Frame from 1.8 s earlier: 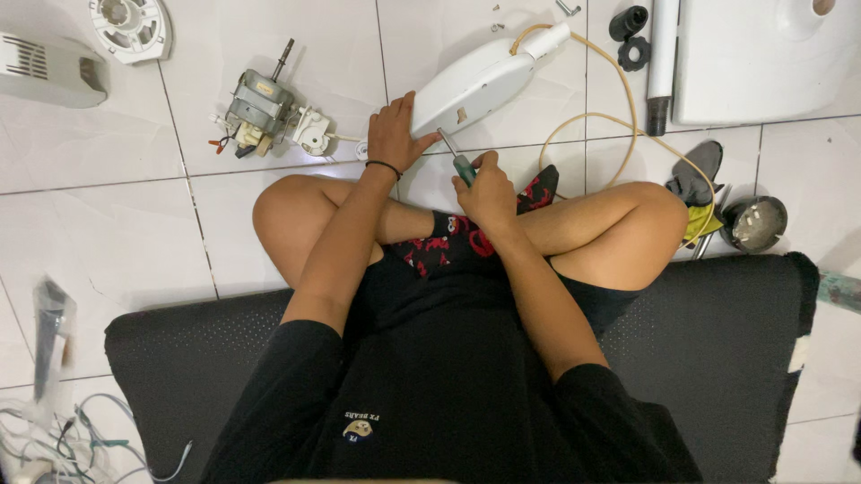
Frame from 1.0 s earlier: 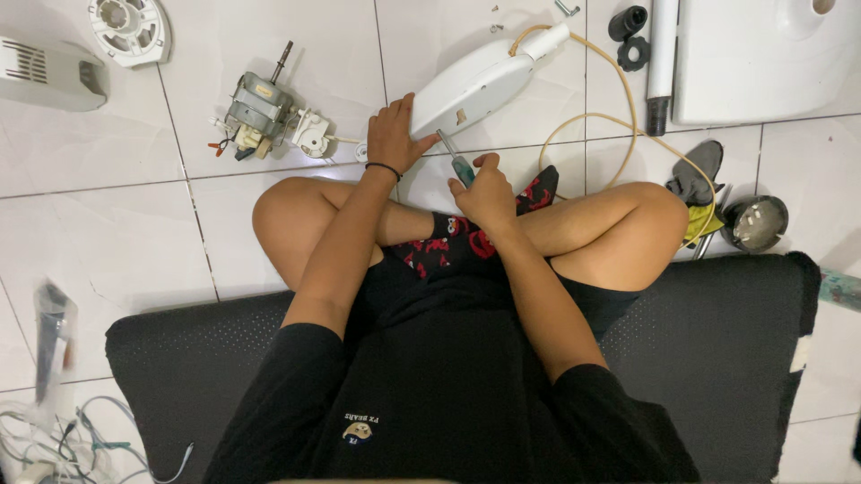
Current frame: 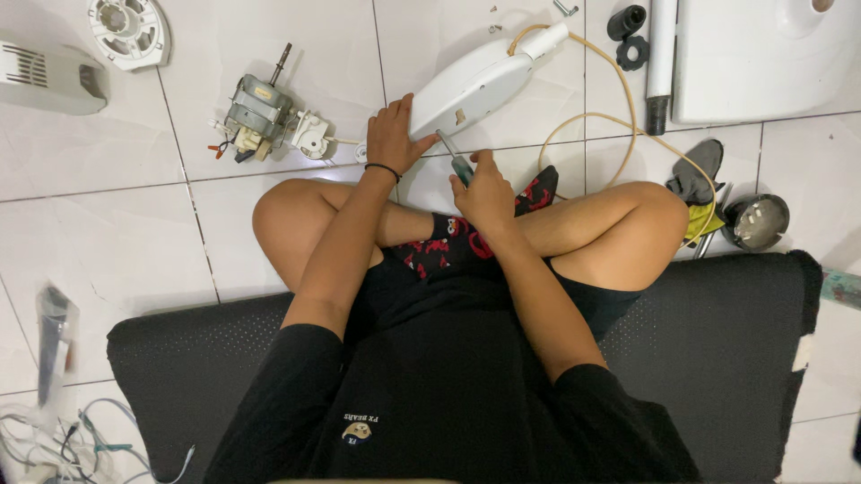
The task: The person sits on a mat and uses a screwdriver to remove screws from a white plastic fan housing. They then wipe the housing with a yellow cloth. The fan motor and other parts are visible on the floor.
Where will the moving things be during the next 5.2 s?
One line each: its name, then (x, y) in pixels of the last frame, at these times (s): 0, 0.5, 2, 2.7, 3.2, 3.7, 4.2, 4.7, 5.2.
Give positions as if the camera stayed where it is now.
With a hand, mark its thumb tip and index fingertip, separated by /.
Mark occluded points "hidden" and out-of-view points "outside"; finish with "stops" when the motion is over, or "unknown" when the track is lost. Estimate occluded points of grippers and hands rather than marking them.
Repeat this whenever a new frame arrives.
green-handled screwdriver: (457, 161) (458, 162) (462, 161) (459, 163) (460, 160) (460, 155) (460, 159) (567, 54) (535, 34)
long white plastic fan housing: (465, 89) (466, 89) (467, 91) (466, 92) (468, 90) (464, 84) (466, 88) (452, 113) (433, 115)
left hand: (435, 140)/(409, 94) (437, 140)/(410, 95) (440, 141)/(412, 95) (438, 142)/(412, 95) (440, 141)/(411, 98) (444, 138)/(408, 98) (443, 142)/(409, 98) (430, 152)/(413, 93) (331, 224)/(306, 205)
right hand: (454, 176)/(475, 161) (460, 164)/(468, 169) (466, 182)/(460, 152) (460, 173)/(459, 152) (459, 177)/(468, 150) (459, 170)/(470, 148) (459, 172)/(475, 161) (570, 77)/(579, 57) (549, 47)/(552, 37)

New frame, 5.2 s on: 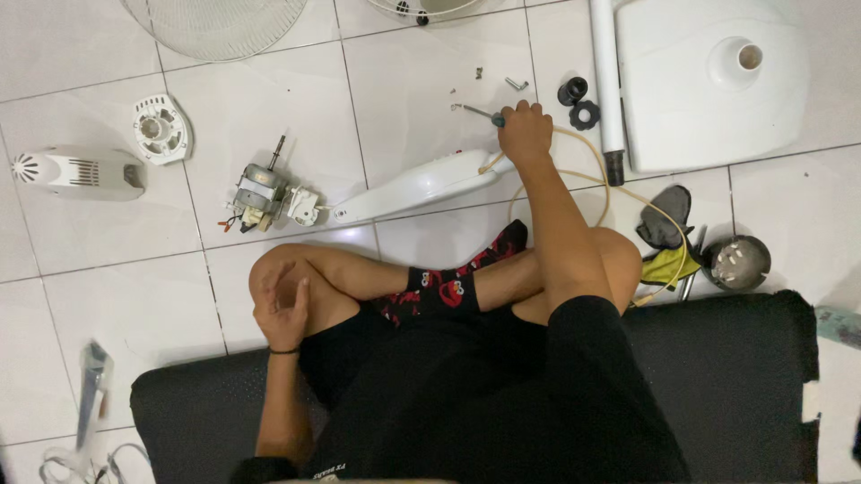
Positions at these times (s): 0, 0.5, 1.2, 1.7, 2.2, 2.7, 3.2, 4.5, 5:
green-handled screwdriver: (492, 117) (494, 121) (479, 168) (432, 255) (429, 255) (432, 257) (433, 372) (461, 262) (393, 231)
long white plastic fan housing: (421, 186) (421, 186) (421, 186) (421, 186) (421, 186) (421, 186) (421, 186) (398, 188) (413, 177)
small metal screw: (456, 106) (456, 111) (425, 142) (380, 234) (379, 236) (381, 237) (388, 359) (410, 219) (342, 204)
left hand: (306, 279)/(283, 262) (308, 273)/(291, 258) (363, 232)/(362, 218) (372, 235)/(387, 226) (378, 242)/(387, 231) (378, 236)/(387, 231) (387, 358)/(394, 355) (315, 191)/(320, 198) (320, 192)/(338, 193)
right hand: (505, 126)/(508, 119) (502, 129)/(506, 123) (486, 187)/(491, 164) (438, 268)/(435, 246) (434, 269)/(433, 246) (438, 273)/(436, 249) (440, 386)/(438, 364) (464, 278)/(469, 255) (402, 247)/(403, 226)

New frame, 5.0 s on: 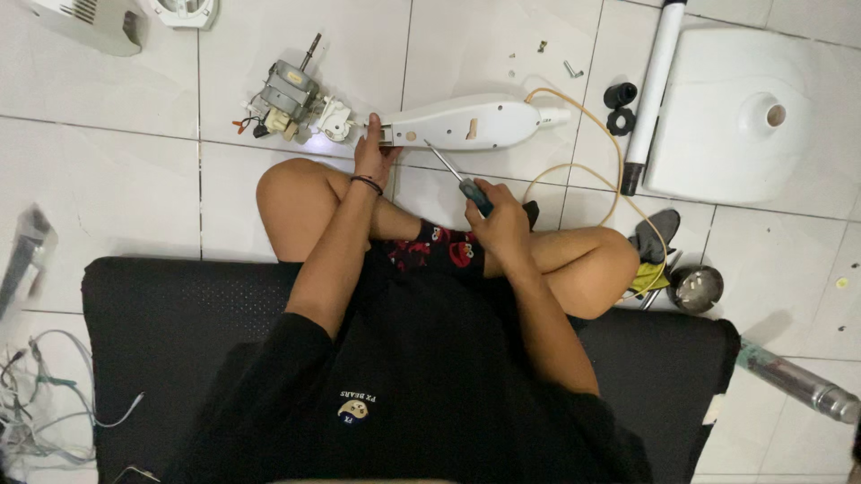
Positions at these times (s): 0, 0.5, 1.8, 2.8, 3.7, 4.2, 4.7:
green-handled screwdriver: (464, 183) (446, 163) (434, 148) (419, 133) hidden hidden hidden
long white plastic fan housing: (460, 125) (471, 130) (484, 124) (480, 120) (484, 115) (492, 119) (495, 121)
left hand: (373, 117)/(386, 123) (392, 120)/(378, 113) (408, 142)/(384, 112) stops
right hand: (470, 202)/(476, 180) (454, 183)/(458, 163) (446, 167)/(447, 162) (420, 146)/(431, 131) (426, 145)/(430, 130) (438, 153)/(444, 125) (437, 150)/(438, 126)

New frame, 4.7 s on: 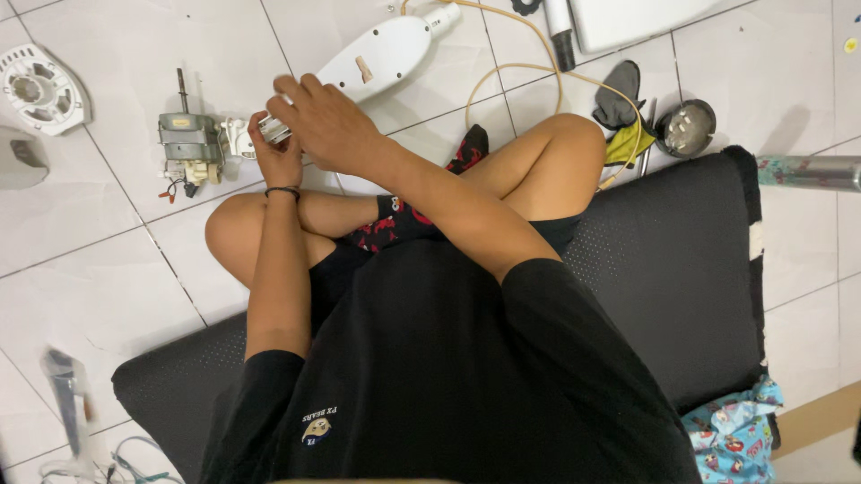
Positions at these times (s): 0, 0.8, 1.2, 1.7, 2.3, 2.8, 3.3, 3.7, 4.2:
right hand: (301, 132)/(281, 108) (296, 133)/(280, 110) (294, 138)/(277, 112) (289, 132)/(279, 108) (289, 126)/(290, 108) (294, 126)/(285, 99) (296, 132)/(282, 108) (292, 129)/(295, 108) (289, 132)/(309, 110)

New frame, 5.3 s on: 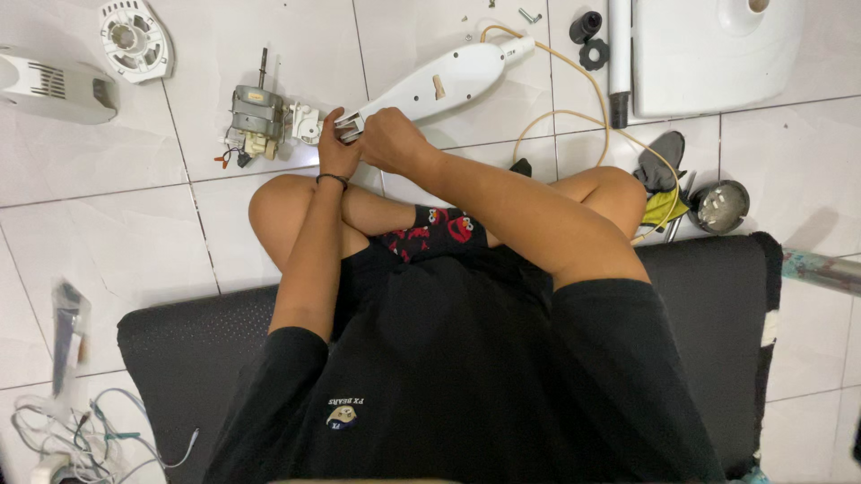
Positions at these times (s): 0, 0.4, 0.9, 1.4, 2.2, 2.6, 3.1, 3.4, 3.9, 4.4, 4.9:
long white plastic fan housing: (430, 87) (435, 94) (434, 98) (437, 101) (419, 103) (424, 100) (418, 102) (418, 101) (400, 107) (394, 102) (414, 96)
yellow and grey cloth: (661, 183) (661, 183) (661, 183) (661, 183) (661, 183) (684, 176) (675, 204) (694, 163) (395, 107) (437, 92) (393, 110)
left hand: (368, 134)/(342, 110) (368, 137)/(350, 114) (371, 140)/(351, 114) (372, 140)/(352, 112) (366, 142)/(332, 108) (370, 148)/(338, 129) (367, 149)/(332, 119) (343, 138)/(326, 111) (324, 142)/(311, 111) (332, 132)/(308, 99) (324, 139)/(307, 117)
right hand: (379, 148)/(389, 151) (374, 150)/(378, 152) (375, 165)/(380, 162) (380, 153)/(383, 150) (467, 181)/(457, 168) (701, 182)/(710, 186) (727, 201)/(724, 207) (730, 173)/(726, 177) (347, 141)/(329, 100) (387, 115)/(385, 74) (327, 130)/(328, 116)

